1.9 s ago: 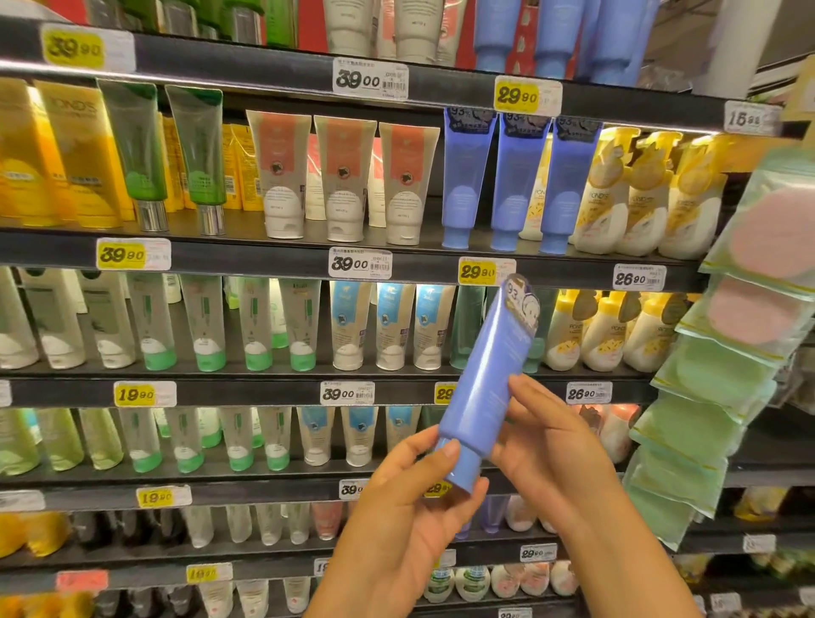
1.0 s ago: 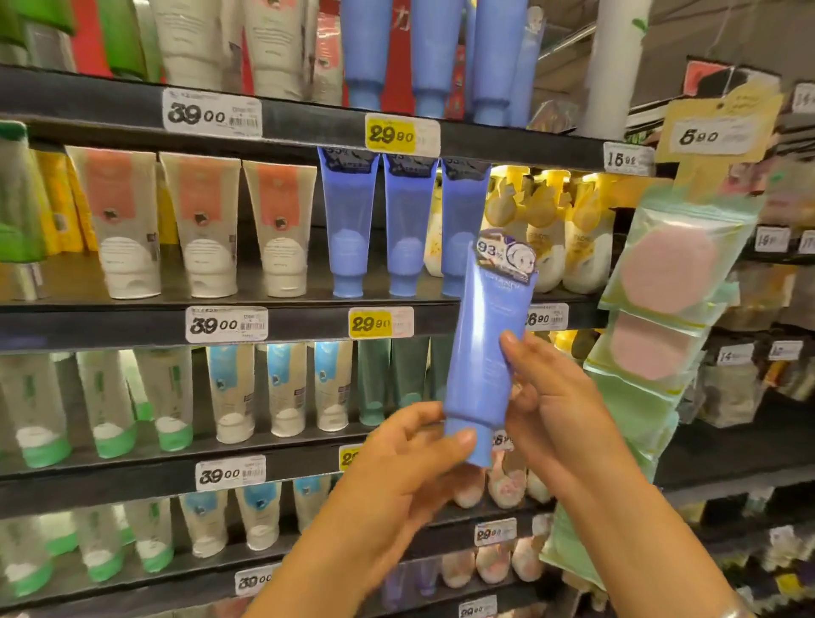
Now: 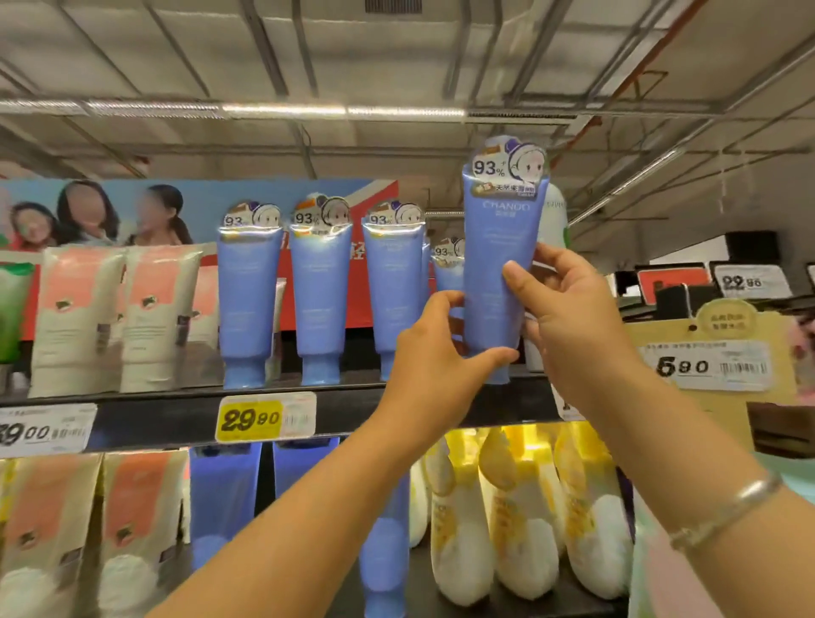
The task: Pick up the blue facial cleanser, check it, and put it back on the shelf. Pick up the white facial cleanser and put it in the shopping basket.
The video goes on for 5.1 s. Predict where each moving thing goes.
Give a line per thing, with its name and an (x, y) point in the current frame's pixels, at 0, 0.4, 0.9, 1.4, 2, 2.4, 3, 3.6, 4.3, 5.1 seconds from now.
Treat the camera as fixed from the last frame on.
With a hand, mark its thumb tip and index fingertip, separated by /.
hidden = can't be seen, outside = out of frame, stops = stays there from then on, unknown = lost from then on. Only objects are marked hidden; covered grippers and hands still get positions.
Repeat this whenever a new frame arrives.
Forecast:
blue facial cleanser tube: (499, 257) (475, 278) (470, 284) (469, 285) (468, 284) (400, 380) stops
white Pond's pump bottle: (596, 520) (596, 520) (596, 520) (596, 520) (598, 500) (611, 534) outside outside hidden hidden
left hand: (521, 345)/(484, 294) (501, 343)/(474, 311) (498, 339)/(463, 314) (496, 340)/(459, 314) (492, 333)/(455, 311) (479, 353)/(470, 336) outside outside unknown
right hand: (506, 261)/(510, 241) (481, 271)/(487, 258) (533, 322)/(525, 310) (577, 524)/(586, 469) (565, 528)/(621, 485) (582, 520)/(600, 515) outside outside unknown

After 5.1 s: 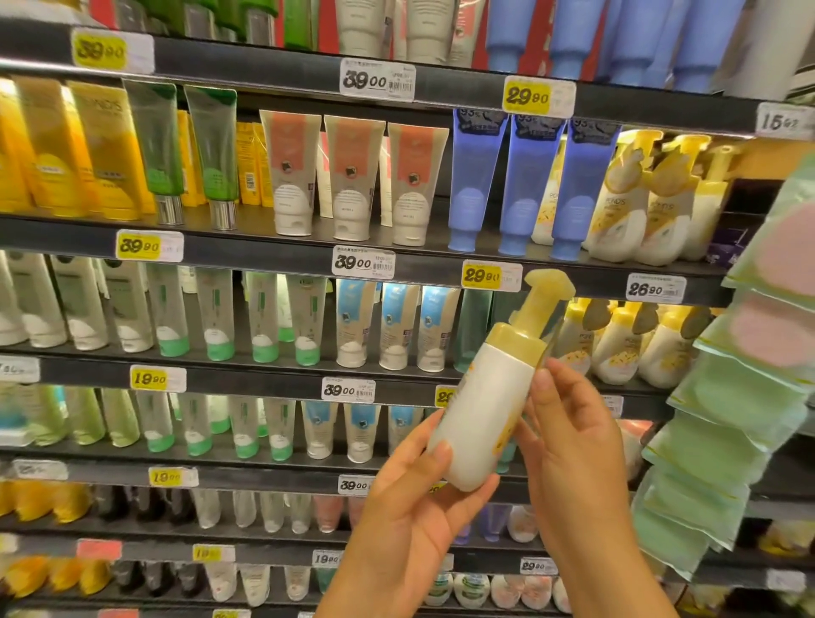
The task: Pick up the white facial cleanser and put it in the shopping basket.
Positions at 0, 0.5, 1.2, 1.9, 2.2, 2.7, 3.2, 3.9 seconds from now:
white Pond's pump bottle: (494, 392) (496, 417) (483, 423) (478, 419) (480, 426) (456, 418) (446, 418) (471, 402)
left hand: (480, 475)/(472, 415) (488, 484)/(475, 427) (469, 480)/(470, 446) (446, 460)/(479, 457) (451, 472)/(480, 467) (463, 490)/(428, 437) (433, 486)/(404, 425) (472, 473)/(448, 422)
right hand: (541, 379)/(533, 354) (513, 398)/(496, 380) (491, 406)/(483, 386) (501, 397)/(476, 379) (484, 398)/(466, 387) (477, 405)/(452, 396) (475, 417)/(460, 391) (487, 404)/(480, 373)

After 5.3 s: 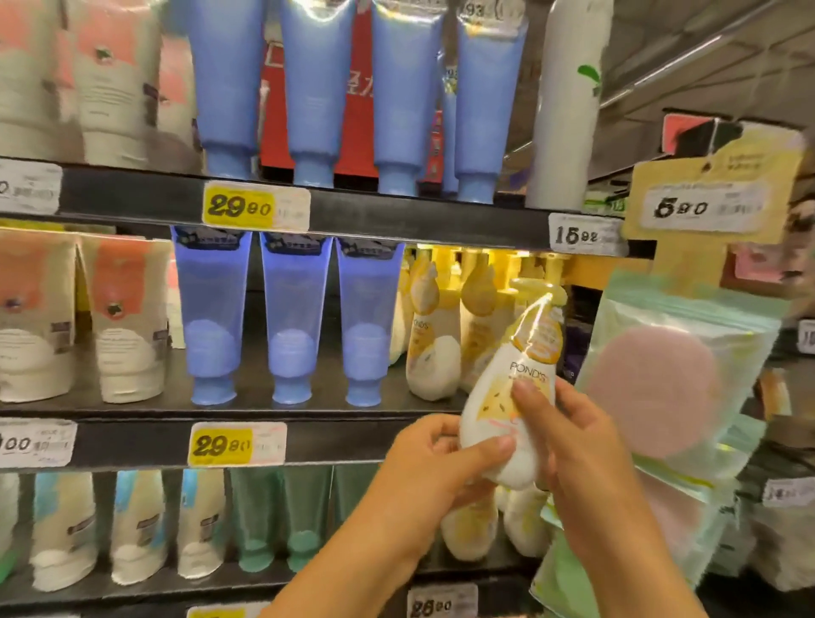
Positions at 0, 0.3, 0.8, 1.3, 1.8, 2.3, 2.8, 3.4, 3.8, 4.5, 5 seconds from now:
white Pond's pump bottle: (516, 389) (537, 365) (557, 347) (553, 340) (557, 328) stops
white Pond's pump bottle: (481, 331) (481, 331) (481, 331) (481, 331) (481, 331) (495, 337) (488, 407) (383, 514) (359, 580) outside outside
left hand: (515, 446)/(496, 432) (531, 406)/(512, 380) (519, 377)/(511, 351) (503, 380)/(498, 344) (470, 377)/(479, 368) (463, 380)/(469, 373) (458, 446)/(463, 446) (329, 553)/(385, 548) (302, 613)/(358, 604) outside outside
right hand: (517, 387)/(499, 375) (536, 359)/(528, 346) (539, 347)/(565, 315) (528, 344)/(573, 321) (471, 323)/(517, 284) (477, 318)/(524, 285) (482, 386)/(493, 366) (374, 505)/(385, 480) (344, 566)/(371, 529) outside outside

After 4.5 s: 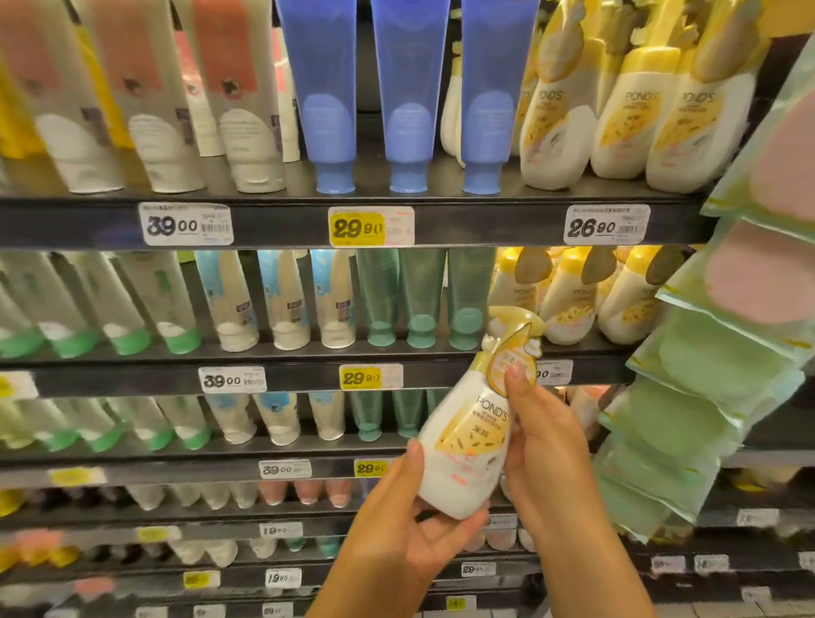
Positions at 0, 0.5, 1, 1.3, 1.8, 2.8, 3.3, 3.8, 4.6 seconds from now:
white Pond's pump bottle: (474, 423) (435, 413) (365, 422) (360, 402) (373, 386) (350, 392) (340, 398) (341, 398) (357, 390)
left hand: (426, 445)/(457, 451) (372, 445)/(440, 466) (271, 537)/(386, 480) (299, 499)/(367, 424) (362, 468)/(377, 387) (294, 429)/(359, 430) (271, 496)/(355, 441) (309, 465)/(360, 441) (329, 500)/(321, 406)
right hand: (506, 369)/(474, 375) (474, 363)/(447, 347) (429, 357)/(392, 376) (411, 366)/(385, 363) (365, 357)/(374, 349) (372, 354)/(370, 328) (357, 363)/(357, 348) (383, 359)/(351, 348) (425, 371)/(383, 346)

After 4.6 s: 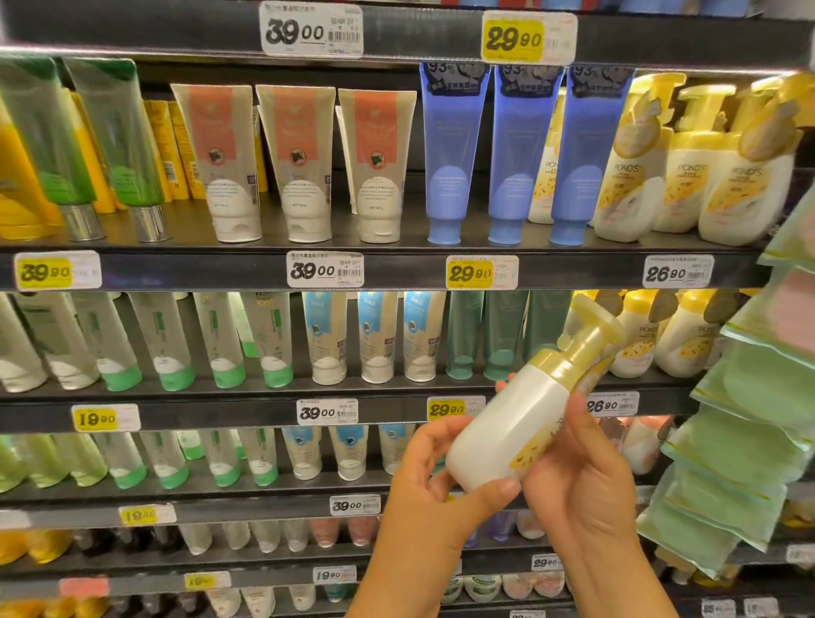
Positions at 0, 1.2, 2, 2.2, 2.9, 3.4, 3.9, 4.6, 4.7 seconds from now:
white Pond's pump bottle: (522, 410) (690, 313) (736, 198) (722, 190) (697, 188) (685, 185) (683, 169) stops
white Pond's pump bottle: (633, 172) (633, 172) (633, 172) (633, 172) (633, 172) (644, 175) (677, 177) (673, 332) (671, 349)
left hand: (525, 505)/(482, 426) (704, 357)/(675, 348) (687, 214)/(677, 192) (666, 203)/(631, 166) (667, 198)/(597, 149) (679, 200)/(614, 154) (727, 201)/(671, 174) (713, 385)/(652, 321) (707, 392)/(638, 349)
right hand: (572, 395)/(537, 373) (735, 305)/(674, 289) (754, 191)/(722, 194) (725, 179)/(718, 174) (683, 204)/(743, 163) (679, 203)/(725, 168) (714, 130)/(707, 129) (679, 301)/(668, 301) (698, 320)/(668, 313)

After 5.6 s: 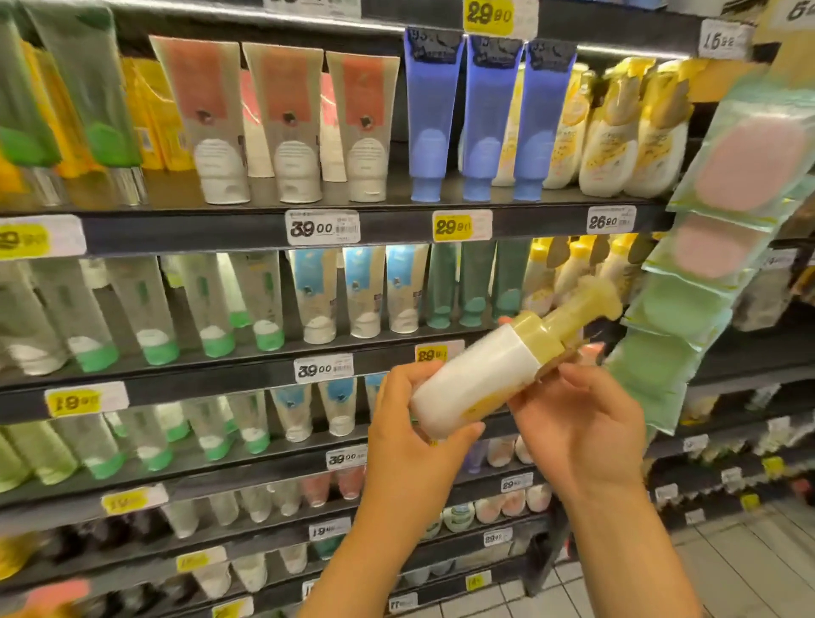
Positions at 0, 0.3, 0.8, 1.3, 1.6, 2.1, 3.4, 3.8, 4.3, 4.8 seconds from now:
white Pond's pump bottle: (499, 366) (488, 414) (567, 432) (666, 432) (707, 439) (725, 442) outside outside outside outside
left hand: (482, 426)/(457, 373) (461, 458)/(447, 415) (544, 452)/(548, 445) (630, 448)/(669, 460) (737, 528)/(702, 467) (754, 542)/(679, 450) outside outside outside outside
right hand: (552, 367)/(537, 335) (554, 379)/(524, 348) (609, 386)/(579, 376) (723, 382)/(654, 371) (755, 389)/(683, 372) (790, 404)/(721, 371) outside outside outside outside

